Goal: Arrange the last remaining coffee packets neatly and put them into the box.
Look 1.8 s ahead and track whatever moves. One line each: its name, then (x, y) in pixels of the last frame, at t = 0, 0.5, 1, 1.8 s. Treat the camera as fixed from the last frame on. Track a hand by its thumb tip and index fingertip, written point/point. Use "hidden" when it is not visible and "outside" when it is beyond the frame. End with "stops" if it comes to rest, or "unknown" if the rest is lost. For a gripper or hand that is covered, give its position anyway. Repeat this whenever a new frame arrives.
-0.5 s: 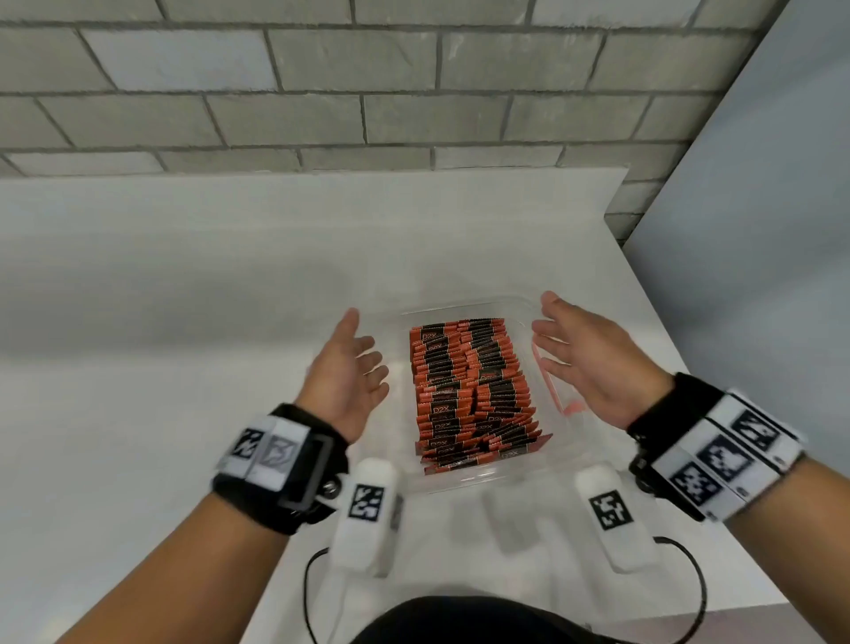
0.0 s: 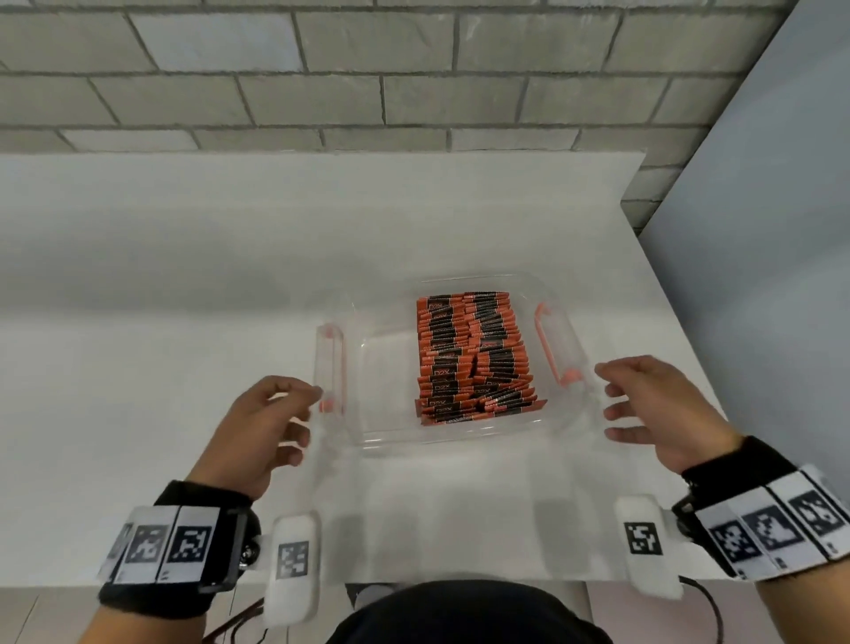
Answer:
clear plastic box of coffee packets: (449, 363) (442, 348) (413, 255) (415, 206)
left hand: (316, 394)/(309, 394) (326, 392)/(322, 390) (321, 289)/(312, 279) (333, 237)/(328, 228)
right hand: (597, 366)/(598, 370) (572, 373)/(568, 373) (512, 284)/(516, 274) (499, 237)/(504, 227)

